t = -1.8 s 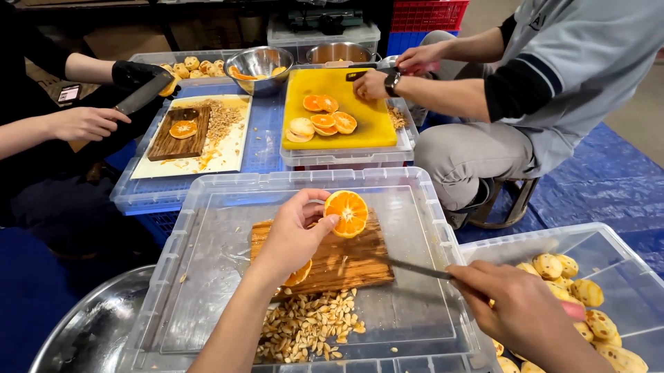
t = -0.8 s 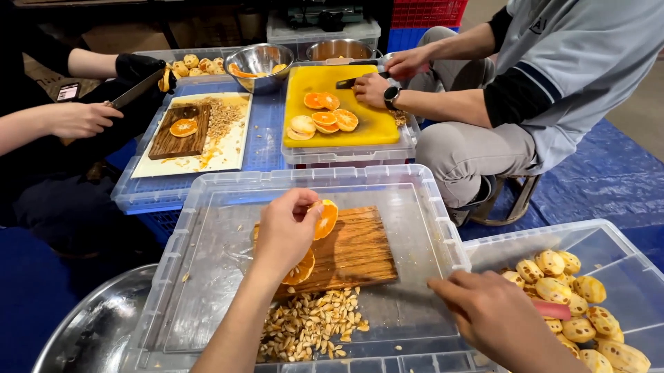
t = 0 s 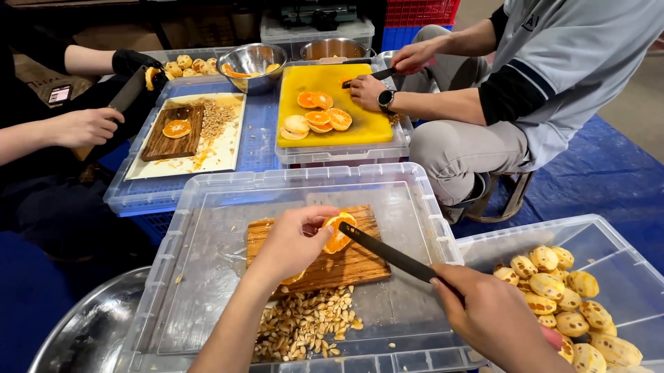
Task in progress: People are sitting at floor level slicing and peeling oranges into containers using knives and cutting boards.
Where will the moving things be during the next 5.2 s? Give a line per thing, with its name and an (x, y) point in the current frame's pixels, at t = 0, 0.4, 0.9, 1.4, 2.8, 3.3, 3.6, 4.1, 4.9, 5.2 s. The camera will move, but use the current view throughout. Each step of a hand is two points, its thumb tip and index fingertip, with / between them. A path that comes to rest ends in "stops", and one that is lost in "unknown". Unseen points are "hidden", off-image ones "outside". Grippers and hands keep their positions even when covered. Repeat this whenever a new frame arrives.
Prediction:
dark-bladed knife with pink handle: (417, 269) (416, 269) (419, 268) (424, 261) (427, 265) (437, 268) (413, 281) (433, 264) (429, 263) (426, 263)
peeled orange slice: (339, 232) (337, 232) (341, 235) (341, 236) (345, 232) (339, 231) (338, 231) (336, 235) (321, 252) (327, 231)
left hand: (331, 226)/(342, 214) (330, 225)/(340, 214) (335, 228)/(341, 213) (330, 226)/(338, 214) (354, 250)/(343, 196) (347, 238)/(337, 196) (332, 227)/(333, 205) (316, 234)/(330, 219) (315, 240)/(326, 218) (319, 224)/(327, 211)
right hand: (438, 284)/(431, 284) (438, 286)/(431, 284) (440, 281)/(425, 271) (449, 275)/(439, 259) (454, 277)/(444, 266) (464, 281)/(453, 275) (445, 303)/(429, 283) (460, 283)/(447, 269) (451, 276)/(439, 268) (449, 277)/(436, 267)

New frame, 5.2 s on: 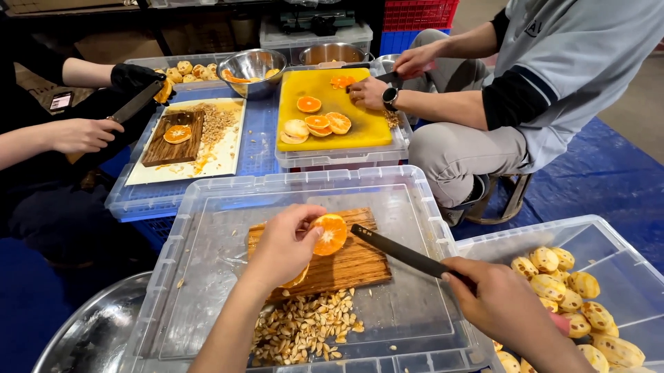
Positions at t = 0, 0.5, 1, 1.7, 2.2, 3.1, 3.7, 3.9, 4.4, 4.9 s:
dark-bladed knife with pink handle: (426, 265) (414, 269) (409, 270) (412, 265) (416, 259) (418, 272) (426, 264) (418, 267) (415, 264) (415, 270)
peeled orange slice: (328, 234) (325, 236) (332, 236) (334, 241) (335, 246) (334, 237) (331, 233) stops
left hand: (320, 227)/(327, 214) (325, 222)/(328, 226) (328, 223)/(332, 221) (330, 226)/(335, 223) (331, 227)/(337, 224) (323, 218)/(327, 216) (319, 223)/(327, 215) (322, 226)/(328, 217) (331, 244)/(334, 215) (338, 239)/(338, 210)
right hand: (449, 279)/(436, 269) (434, 284)/(424, 283) (429, 284)/(417, 282) (434, 276)/(422, 276) (438, 272)/(428, 266) (443, 281)/(428, 271) (449, 276)/(438, 268) (439, 279)/(426, 269) (439, 279)/(428, 272) (437, 282)/(420, 275)

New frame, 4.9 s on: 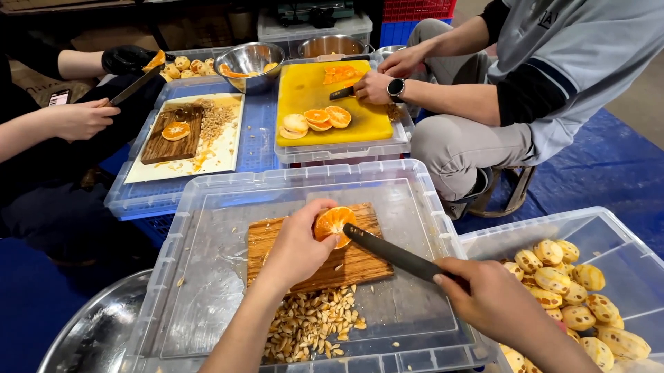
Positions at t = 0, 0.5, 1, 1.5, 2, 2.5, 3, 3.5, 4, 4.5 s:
dark-bladed knife with pink handle: (418, 266) (416, 277) (423, 269) (431, 260) (411, 265) (411, 263) (426, 262) (424, 260) (422, 264) (436, 250)
peeled orange slice: (335, 226) (340, 213) (337, 212) (330, 223) (336, 225) (337, 226) (345, 238) (341, 242) (338, 236) (328, 225)
left hand: (339, 236)/(338, 207) (342, 226)/(349, 201) (340, 225)/(335, 194) (329, 228)/(333, 216) (332, 220)/(335, 208) (333, 219)/(336, 212) (338, 227)/(344, 214) (335, 230)/(345, 218) (328, 222)/(336, 210) (324, 217)/(329, 217)
right hand: (440, 279)/(423, 272) (430, 289)/(426, 299) (436, 282)/(419, 272) (451, 273)/(439, 271) (428, 278)/(416, 269) (429, 278)/(417, 270) (445, 273)/(435, 283) (451, 270)/(437, 264) (453, 277)/(431, 264) (461, 265)/(453, 255)

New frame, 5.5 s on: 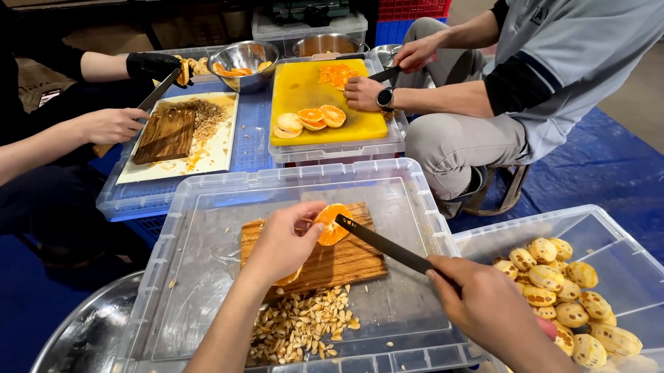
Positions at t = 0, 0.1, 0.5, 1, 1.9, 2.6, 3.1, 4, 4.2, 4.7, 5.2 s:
dark-bladed knife with pink handle: (412, 261) (410, 258) (412, 256) (413, 258) (418, 242) (417, 243) (418, 250) (409, 277) (419, 273) (410, 268) (418, 264)
peeled orange slice: (333, 224) (335, 224) (336, 225) (340, 227) (337, 231) (338, 231) (338, 230) (326, 223) (324, 225) (319, 227) (336, 235)
left hand: (321, 225)/(331, 206) (323, 223)/(331, 205) (326, 218)/(333, 207) (330, 220)/(340, 213) (326, 221)/(338, 213) (327, 220)/(338, 214) (326, 219)/(337, 213) (310, 210)/(320, 202) (308, 218)/(319, 193) (314, 214)/(318, 210) (325, 232)/(344, 215)
right hand: (434, 277)/(425, 263) (432, 274)/(422, 260) (435, 273)/(428, 255) (436, 274)/(427, 258) (446, 253)/(435, 242) (448, 258)/(436, 246) (455, 266)/(437, 255) (440, 283)/(424, 272) (459, 292)/(435, 277) (429, 284)/(421, 284) (439, 278)/(430, 276)

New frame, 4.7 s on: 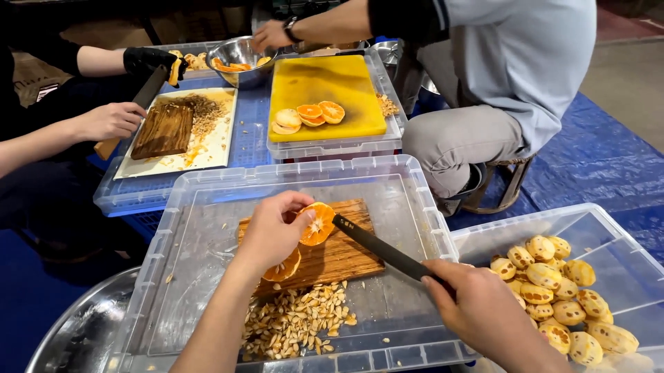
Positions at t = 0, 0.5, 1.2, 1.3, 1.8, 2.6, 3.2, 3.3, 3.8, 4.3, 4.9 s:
dark-bladed knife with pink handle: (408, 265) (416, 261) (425, 260) (424, 260) (417, 268) (416, 268) (421, 260) (425, 259) stops
peeled orange slice: (316, 224) (334, 232) (349, 240) (351, 243) (338, 238) (340, 239) (335, 240) (335, 238) (336, 233) (339, 228) (339, 234)
left hand: (312, 211)/(316, 206) (323, 229)/(342, 212) (333, 233)/(342, 217) (336, 240)/(343, 217) (329, 226)/(330, 209) (334, 224)/(336, 213) (332, 228)/(339, 218) (331, 224)/(337, 215) (333, 221)/(336, 211) (334, 218)/(333, 211) (336, 220)/(338, 211)
right hand: (427, 282)/(419, 281) (436, 275)/(428, 273) (445, 276)/(447, 288) (444, 276)/(439, 284) (437, 283)/(433, 292) (437, 284)/(432, 294) (450, 272)/(438, 265) (452, 271)/(439, 264) (449, 269)/(438, 259) (456, 268)/(444, 257) (459, 274)/(442, 261)

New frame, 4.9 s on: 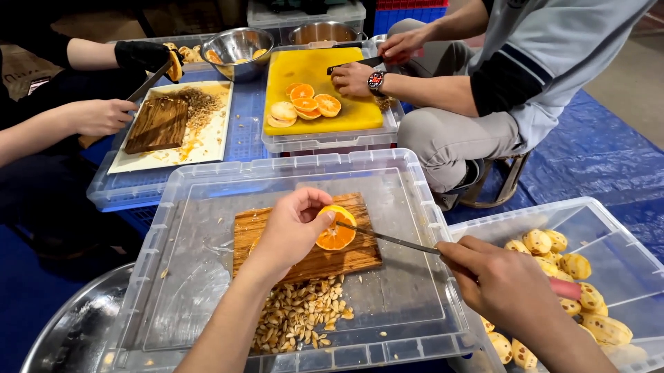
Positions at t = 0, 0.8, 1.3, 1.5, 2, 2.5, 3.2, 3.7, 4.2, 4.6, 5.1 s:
dark-bladed knife with pink handle: (421, 249) (423, 248) (418, 255) (414, 263) (410, 271) (424, 258) (431, 267) (413, 260) stops
peeled orange slice: (335, 228) (333, 220) (334, 220) (335, 222) (338, 218) (328, 215) (312, 227) (331, 222) (336, 218) stops
left hand: (333, 213)/(335, 205) (328, 207)/(329, 202) (335, 210)/(333, 207) (335, 211)/(335, 208) (339, 210)/(330, 203) (327, 202)/(318, 198) (314, 210)/(316, 207) (322, 220)/(331, 201) (328, 210)/(330, 201) stops
right hand: (456, 267)/(440, 254) (450, 265)/(437, 251) (438, 270)/(434, 280) (430, 277)/(423, 288) (425, 285)/(419, 290) (442, 278)/(440, 290) (452, 280)/(442, 282) (435, 275)/(421, 268) stops

